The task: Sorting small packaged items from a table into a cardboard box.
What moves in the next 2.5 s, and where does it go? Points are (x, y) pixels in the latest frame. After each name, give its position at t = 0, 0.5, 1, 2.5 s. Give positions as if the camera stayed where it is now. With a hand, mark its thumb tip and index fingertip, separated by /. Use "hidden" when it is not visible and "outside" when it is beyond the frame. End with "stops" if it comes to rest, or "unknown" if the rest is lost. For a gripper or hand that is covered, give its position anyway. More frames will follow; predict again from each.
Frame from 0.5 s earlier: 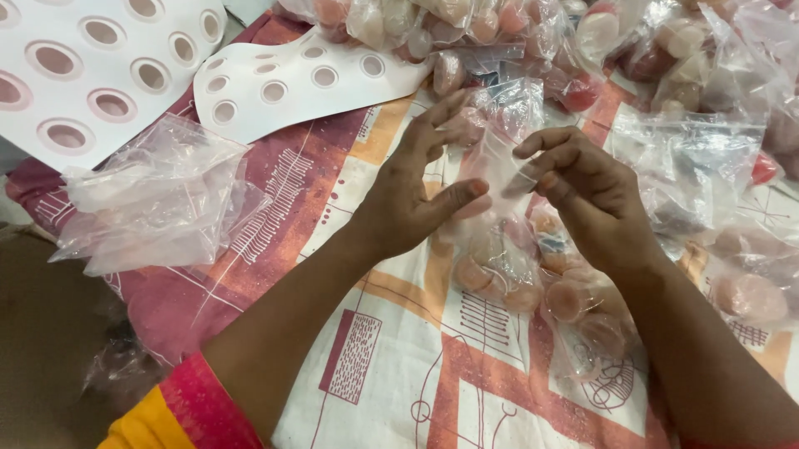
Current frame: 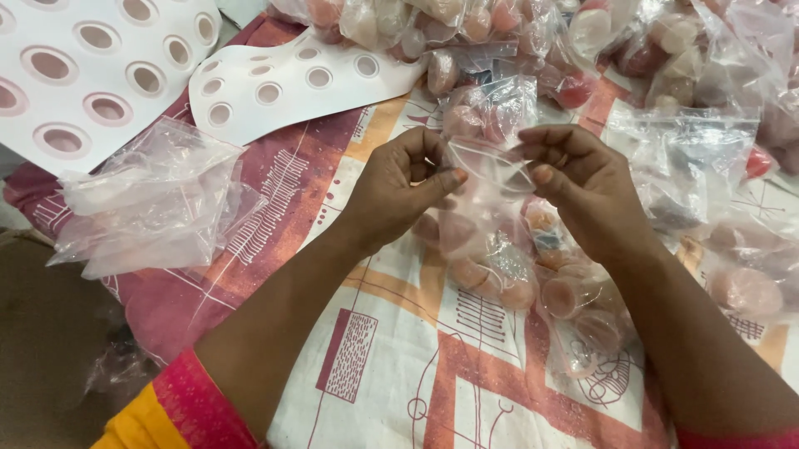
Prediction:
left hand: (460, 176)/(450, 169) (457, 170)/(450, 162) (454, 171)/(454, 160) (465, 187)/(466, 179)
right hand: (547, 162)/(527, 141) (522, 182)/(515, 180) (522, 183)/(521, 175) (507, 200)/(513, 196)

